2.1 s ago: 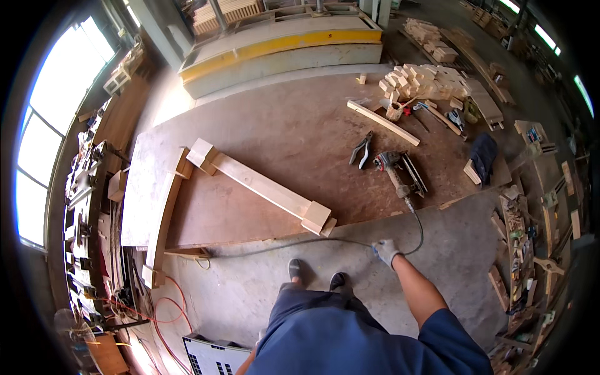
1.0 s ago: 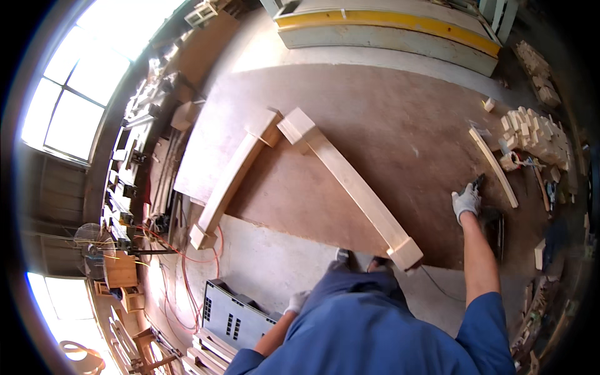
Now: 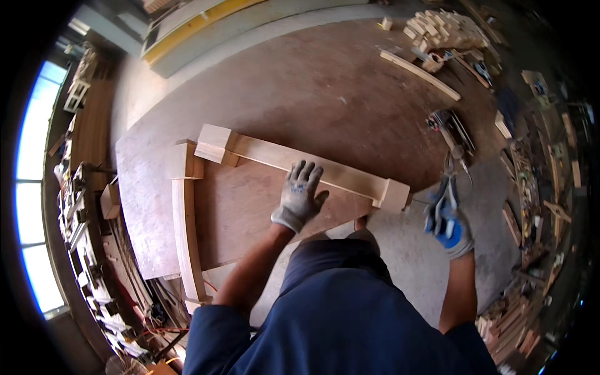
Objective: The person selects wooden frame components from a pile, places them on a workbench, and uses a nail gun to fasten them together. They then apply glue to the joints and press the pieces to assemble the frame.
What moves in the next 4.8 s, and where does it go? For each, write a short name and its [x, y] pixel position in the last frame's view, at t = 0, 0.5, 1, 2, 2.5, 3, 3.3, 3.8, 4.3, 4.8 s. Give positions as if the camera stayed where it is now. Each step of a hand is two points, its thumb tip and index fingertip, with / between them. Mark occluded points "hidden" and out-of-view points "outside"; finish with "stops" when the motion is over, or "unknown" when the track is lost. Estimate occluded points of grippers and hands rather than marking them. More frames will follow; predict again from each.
black-handled pliers: [447, 190] [392, 255] [404, 249] [411, 244] [405, 242] [412, 243] stops
left hand: [324, 194]/[319, 169] [327, 189]/[335, 157] [321, 200]/[328, 169] [330, 203]/[335, 170] stops
right hand: [445, 210]/[429, 196] [379, 271]/[374, 266] [384, 264]/[381, 259] [417, 259]/[422, 241] [413, 257]/[419, 241] [411, 257]/[412, 253] [416, 265]/[422, 263] [414, 263]/[419, 262] [422, 254]/[425, 251] [411, 260]/[417, 256]

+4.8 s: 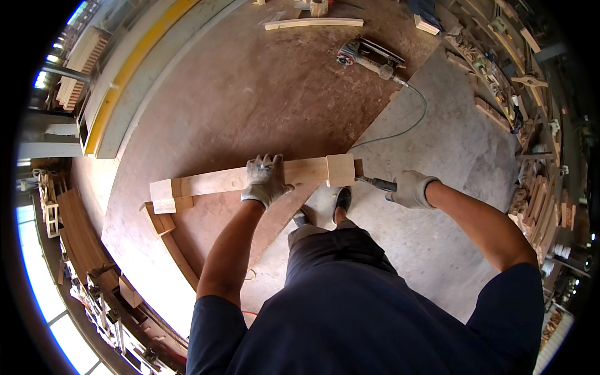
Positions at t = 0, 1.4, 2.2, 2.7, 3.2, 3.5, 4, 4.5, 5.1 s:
black-handled pliers: [381, 185] [379, 180] [380, 177] [382, 172] [378, 169] [379, 171] [374, 182] [364, 190] [373, 224]
wooden post with block ends: [253, 176] [254, 177] [253, 179] [253, 177] [253, 178] [253, 178] [253, 180] [251, 178] [254, 155]
left hand: [292, 188]/[280, 156] [286, 190]/[275, 160] [289, 189]/[278, 160] [291, 189]/[279, 158] [288, 189]/[277, 159] [289, 189]/[278, 160] [286, 192]/[276, 161] [281, 192]/[273, 162] [285, 171]/[286, 134]
right hand: [393, 200]/[400, 193] [384, 196]/[385, 189] [396, 190]/[395, 184] [397, 185]/[398, 183] [396, 179]/[397, 178] [397, 182]/[398, 180] [377, 196]/[379, 196] [368, 204]/[368, 205] [366, 235]/[363, 238]

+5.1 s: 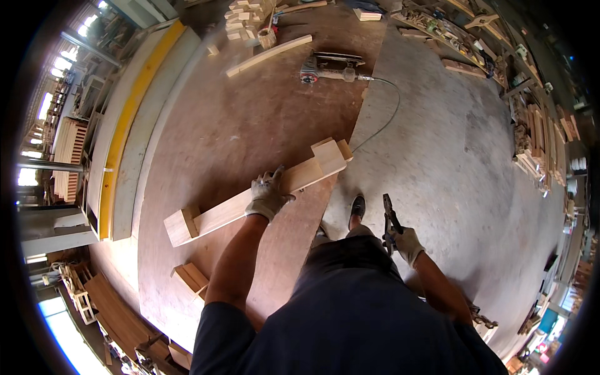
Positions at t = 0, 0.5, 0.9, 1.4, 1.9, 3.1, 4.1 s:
black-handled pliers: [391, 218] [374, 209] [379, 186] [373, 191] [369, 185] [368, 195] [374, 199]
left hand: [292, 200]/[281, 166] [288, 200]/[287, 176] [297, 202]/[296, 171] [293, 210]/[291, 181] stops
right hand: [388, 231]/[386, 234] [376, 225]/[375, 228] [384, 205]/[387, 203] [385, 204]/[390, 201] [388, 198]/[391, 194] [372, 209]/[373, 210] [391, 209]/[394, 206]

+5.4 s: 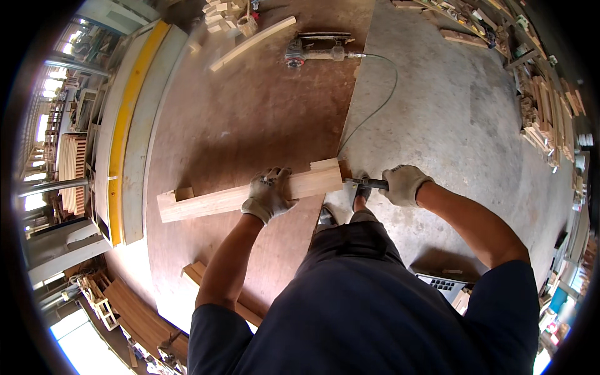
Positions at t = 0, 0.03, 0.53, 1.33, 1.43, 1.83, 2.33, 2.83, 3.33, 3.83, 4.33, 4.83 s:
black-handled pliers: [371, 184] [371, 183] [372, 187] [389, 214] [385, 210] [381, 172] [359, 179] [379, 196] [380, 208] [377, 215] [378, 209] [382, 205]
wooden post with block ends: [252, 195] [252, 196] [250, 194] [251, 170] [249, 172] [249, 166] [247, 170] [252, 195] [253, 206] [261, 227] stops
left hand: [294, 198]/[289, 171] [294, 198]/[289, 172] [292, 198]/[287, 171] [282, 181]/[283, 154] [280, 178]/[283, 150] [282, 175]/[285, 145] [283, 177]/[285, 147] [290, 206]/[286, 170] [297, 219]/[296, 176] [301, 227]/[300, 206] [300, 222]/[299, 206] [295, 219]/[295, 206]
right hand: [386, 191]/[391, 184] [385, 191]/[390, 183] [371, 202]/[371, 208] [385, 224]/[384, 228] [383, 221]/[382, 225] [372, 181]/[367, 187] [354, 181]/[356, 181] [374, 208]/[376, 214] [375, 221]/[377, 225] [372, 228]/[376, 229] [366, 229]/[373, 222] [375, 222]/[379, 218]

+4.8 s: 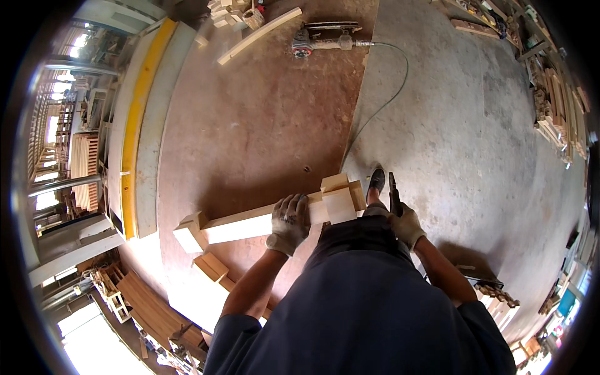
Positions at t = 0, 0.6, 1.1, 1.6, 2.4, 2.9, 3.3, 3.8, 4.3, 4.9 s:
black-handled pliers: [395, 198] [391, 202] [394, 201] [389, 192] [364, 175] [387, 154] [314, 104] [316, 88] stops
wooden post with block ends: [269, 217] [264, 217] [260, 195] [259, 178] [257, 179] [255, 180] [254, 181] [260, 170] [237, 168] [237, 168]
left hand: [305, 211]/[306, 197] [300, 207]/[297, 192] [306, 189]/[304, 167] [305, 177]/[291, 148] [308, 183]/[293, 150] [311, 183]/[293, 149] [310, 180]/[293, 149] [306, 173]/[286, 142] [343, 187]/[307, 167] [383, 159]/[376, 164]
right hand: [387, 215]/[392, 211] [385, 217]/[389, 217] [387, 217]/[391, 214] [381, 210]/[386, 206] [361, 195]/[371, 179] [382, 173]/[389, 159] [350, 123]/[355, 103] [420, 239]/[423, 242] [458, 177]/[460, 182] [475, 134]/[475, 139]

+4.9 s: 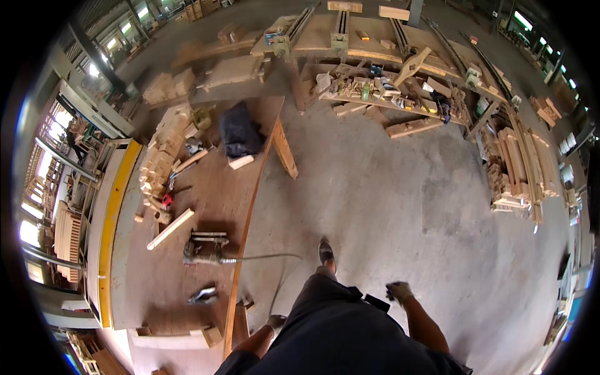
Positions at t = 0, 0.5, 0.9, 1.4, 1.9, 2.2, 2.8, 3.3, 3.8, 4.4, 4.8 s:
small glue brush: hidden hidden hidden hidden [278, 30] [278, 30] [281, 36] [281, 38] [279, 35] [268, 22] [276, 34]
left hand: [290, 319]/[288, 320] [311, 210]/[310, 212] [296, 254]/[293, 257] [319, 216]/[319, 220] [310, 184]/[310, 187] [313, 186]/[314, 187] [320, 151]/[321, 154] [329, 151]/[330, 155] [334, 151]/[335, 154] [314, 116]/[313, 125] [287, 54]/[274, 55]
right hand: [386, 285]/[386, 290] [396, 270]/[397, 272] [399, 204]/[402, 209] [349, 113]/[350, 117] [312, 56]/[313, 59] [296, 37]/[296, 38] [284, 35]/[283, 35] [283, 39]/[284, 39] [282, 35]/[283, 35] [274, 22]/[274, 23] [279, 42]/[277, 41]

